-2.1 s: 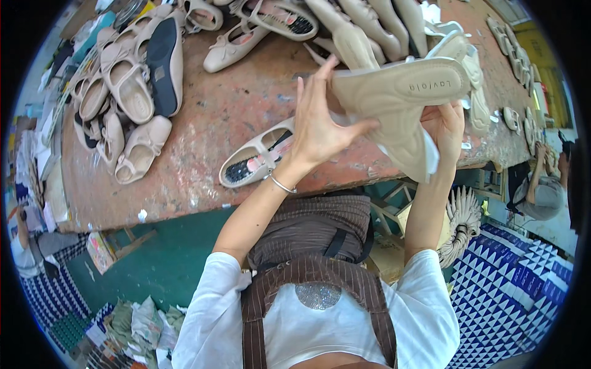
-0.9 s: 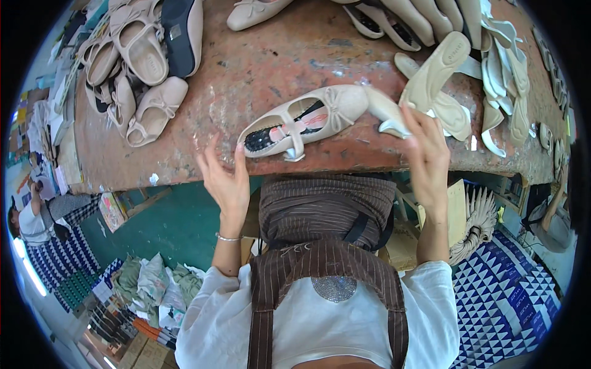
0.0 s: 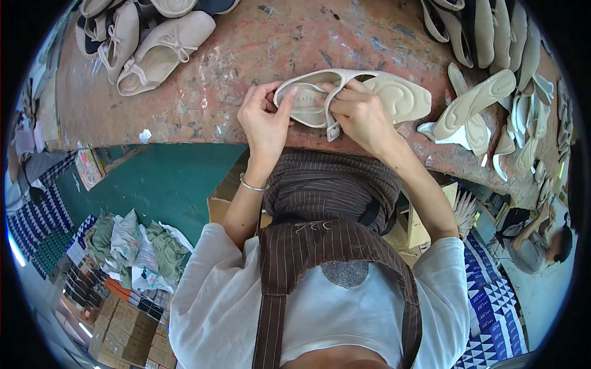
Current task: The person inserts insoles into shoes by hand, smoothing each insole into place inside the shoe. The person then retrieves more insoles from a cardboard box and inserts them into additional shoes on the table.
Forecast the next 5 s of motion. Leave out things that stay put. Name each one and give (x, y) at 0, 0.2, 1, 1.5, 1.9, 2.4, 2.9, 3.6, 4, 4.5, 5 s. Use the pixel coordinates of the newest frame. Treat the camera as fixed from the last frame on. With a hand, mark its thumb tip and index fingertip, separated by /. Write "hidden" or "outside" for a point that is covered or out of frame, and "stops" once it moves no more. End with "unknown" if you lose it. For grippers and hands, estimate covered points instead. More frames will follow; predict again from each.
beige ballet shoe with bow and strap: (337, 95) (338, 100) (357, 84) (359, 80) (363, 77) (311, 64) hidden hidden hidden hidden hidden
beige ballet shoe with bow and strap: outside outside outside outside outside outside outside outside outside (326, 89) (309, 103)
beige insole with white underside: (362, 98) (363, 103) (368, 106) (364, 82) (372, 72) hidden hidden hidden hidden hidden hidden
beige insole with white underside: (473, 103) (473, 103) (473, 103) (473, 103) (473, 103) (473, 103) (491, 121) (486, 122) (526, 187) (427, 117) (337, 106)
beige insole with white underside: (471, 115) (471, 115) (471, 115) (471, 115) (471, 115) (471, 115) (483, 92) (451, 79) (474, 85) stops
beige insole with white underside: (448, 135) (448, 135) (448, 135) (448, 135) (448, 135) (448, 135) (442, 133) (461, 115) (470, 105) (461, 107) (461, 107)
left hand: (299, 96)/(280, 86) (286, 88)/(284, 86) (356, 165)/(351, 141) (354, 148)/(362, 124) (353, 151)/(357, 125) (302, 140)/(296, 132) outside (429, 151)/(451, 119) (436, 126)/(446, 108) (291, 116)/(299, 108) (276, 116)/(246, 84)
right hand: (334, 111)/(324, 103) (327, 125)/(302, 108) (379, 111)/(382, 94) (363, 103)/(373, 75) (364, 87)/(373, 61) (426, 102)/(418, 89) (497, 131)/(499, 114) (505, 139)/(494, 93) (534, 204)/(541, 178) (432, 137)/(431, 110) (317, 120)/(309, 114)

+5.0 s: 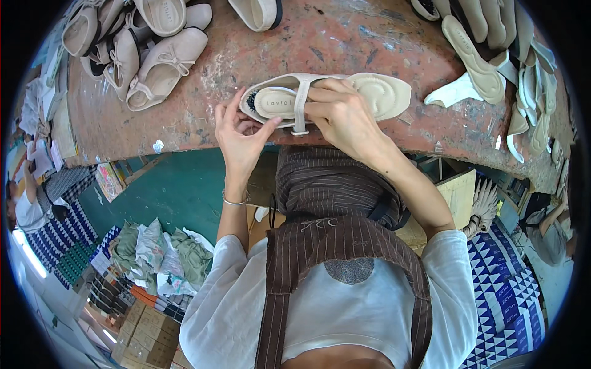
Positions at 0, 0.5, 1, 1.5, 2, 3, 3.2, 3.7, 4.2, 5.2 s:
beige ballet shoe with bow and strap: (305, 100) (304, 102) (305, 94) (338, 73) (342, 67) (325, 58) (253, 50) (115, 4) stops
beige insole with white underside: (334, 100) (327, 105) (325, 98) (347, 109) (337, 67) hidden hidden hidden hidden hidden
beige insole with white underside: (473, 60) (473, 60) (473, 60) (473, 60) (473, 60) (473, 60) (473, 60) (462, 75) (538, 140) (496, 95)
beige insole with white underside: (462, 89) (462, 89) (462, 89) (462, 89) (462, 89) (462, 89) (462, 89) (452, 112) (421, 67) (418, 120)
left hand: (278, 116)/(245, 89) (261, 96)/(256, 91) (251, 92)/(252, 96) (361, 158)/(359, 130) (356, 145)/(357, 119) (341, 132)/(344, 113) (266, 124)/(255, 109) (440, 111)/(430, 77) (395, 85)/(388, 82) (350, 144)/(344, 129)
right hand: (316, 116)/(307, 110) (303, 120)/(291, 107) (319, 127)/(311, 110) (355, 124)/(355, 110) (346, 79)/(340, 48) (327, 56)/(330, 48) (401, 78)/(388, 52) (454, 82)/(470, 61) (549, 134)/(545, 125) (416, 128)/(406, 113)

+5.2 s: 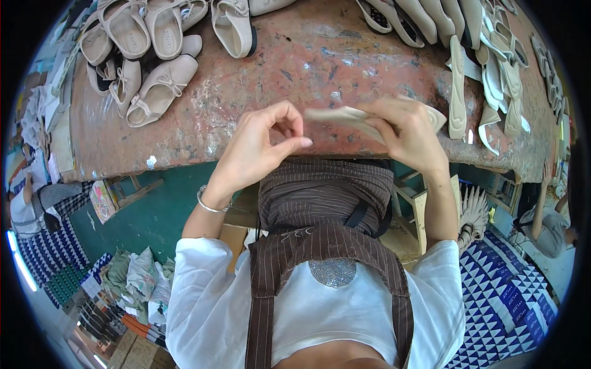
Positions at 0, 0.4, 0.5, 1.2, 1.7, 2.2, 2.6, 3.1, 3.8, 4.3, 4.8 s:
beige ballet shoe with bow and strap: outside outside outside outside outside outside outside outside (256, 11) stops
beige ballet shoe with bow and strap: outside outside outside outside outside outside outside outside outside (301, 15) (317, 118)
beige insole with white underside: (374, 118) (368, 133) (368, 138) (352, 146) (361, 138) (367, 112) (382, 108) (376, 148) (399, 144) (418, 140) (393, 128)
left hand: (311, 144)/(304, 131) (324, 131)/(327, 129) (326, 143)/(330, 144) (319, 119)/(320, 124) (320, 123)/(320, 121) (310, 65)/(313, 74) outside (237, 2)/outside (419, 8)/outside outside (269, 112)/(257, 99)
right hand: (371, 123)/(358, 110) (371, 137)/(354, 124) (368, 139)/(351, 126) (350, 147)/(340, 132) (334, 146)/(333, 111) (344, 120)/(343, 85) (379, 111)/(382, 86) (388, 119)/(369, 109) (427, 135)/(399, 119) (437, 140)/(420, 127) (384, 141)/(374, 128)

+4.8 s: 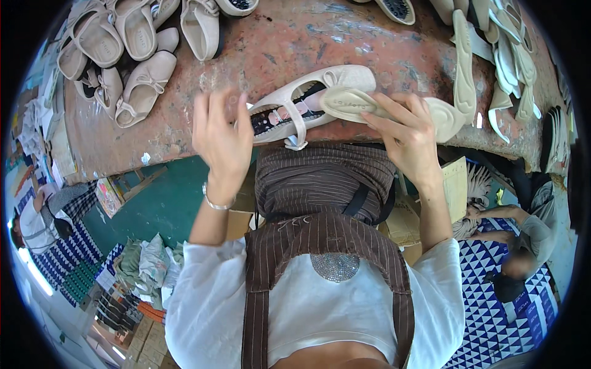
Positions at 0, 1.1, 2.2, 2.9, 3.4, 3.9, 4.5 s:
beige ballet shoe with bow and strap: (305, 103) (293, 100) (300, 103) (293, 77) (307, 54) (304, 52) (309, 57)
beige insole with white underside: (392, 111) (314, 99) (312, 101) (308, 62) (312, 50) (306, 56) (305, 50)
left hand: (250, 101)/(236, 89) (254, 99)/(240, 93) (246, 95)/(241, 98) (244, 103)/(243, 107) (345, 120)/(329, 88) (335, 126)/(330, 101) (333, 136)/(329, 110)
right hand: (382, 126)/(369, 112) (299, 110)/(280, 103) (287, 115)/(270, 101) (319, 89)/(308, 79) (312, 63)/(305, 44) (317, 58)/(307, 38) (316, 83)/(306, 52)

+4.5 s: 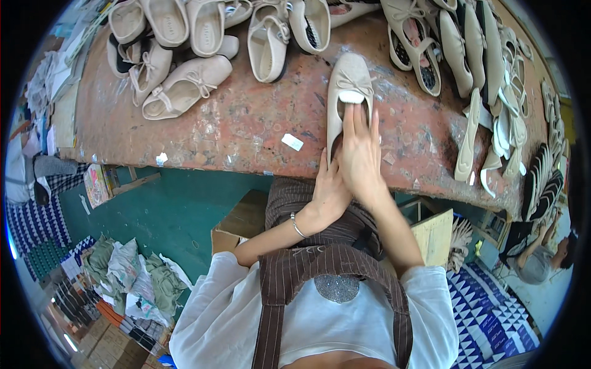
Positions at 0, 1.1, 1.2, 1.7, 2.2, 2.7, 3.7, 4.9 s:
beige ballet shoe with bow and strap: (349, 106) (164, 11) stops
beige ballet shoe with bow and strap: (416, 46) (416, 46) (416, 46) (359, 132) (336, 139) (334, 138) (332, 143) (362, 120)
beige insole with white underside: (468, 136) (465, 116) (472, 131) (444, 174) (398, 157) (357, 142) (355, 149) (368, 115)
left hand: (354, 180)/(355, 156) outside (397, 61)/(369, 26) (327, 113)/(348, 79) (307, 143)/(281, 116) (315, 155)/(284, 121) (289, 122)/(288, 125) (355, 181)/(359, 157)
right hand: (353, 131)/(353, 102) (457, 126)/(479, 120) (466, 137)/(474, 130) (466, 166)/(449, 148) (386, 167)/(388, 145) (342, 151)/(337, 139) (327, 161)/(317, 148) (364, 129)/(365, 108)

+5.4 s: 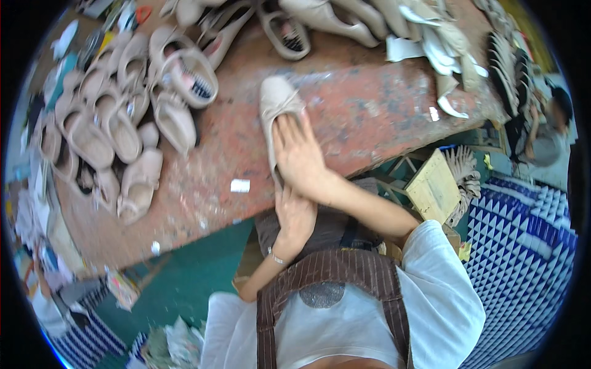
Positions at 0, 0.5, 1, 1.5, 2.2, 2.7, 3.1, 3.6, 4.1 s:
beige ballet shoe with bow and strap: (283, 127) (135, 130) (44, 170) (44, 170) (44, 170) hidden hidden hidden hidden
beige ballet shoe with bow and strap: hidden outside outside (281, 130) (271, 161) (274, 161) (271, 161) (272, 159) (275, 156)
beige insole with white underside: (404, 49) (404, 49) (396, 87) (398, 138) (322, 138) (292, 154) (274, 157) (278, 157) (284, 155)
left hand: (312, 188)/(305, 171) (163, 202)/(162, 206) outside/(191, 1) (235, 151)/(238, 133) (258, 182)/(224, 172) (260, 182)/(223, 168) (260, 180)/(227, 168) (240, 169)/(233, 169) (228, 168)/(230, 169)
right hand: (279, 143)/(278, 124) (400, 72)/(395, 67) (408, 82)/(403, 81) (396, 126)/(386, 115) (342, 148)/(322, 110) (304, 163)/(290, 156) (272, 167)/(264, 165) (270, 171)/(259, 168) (285, 172)/(281, 169)

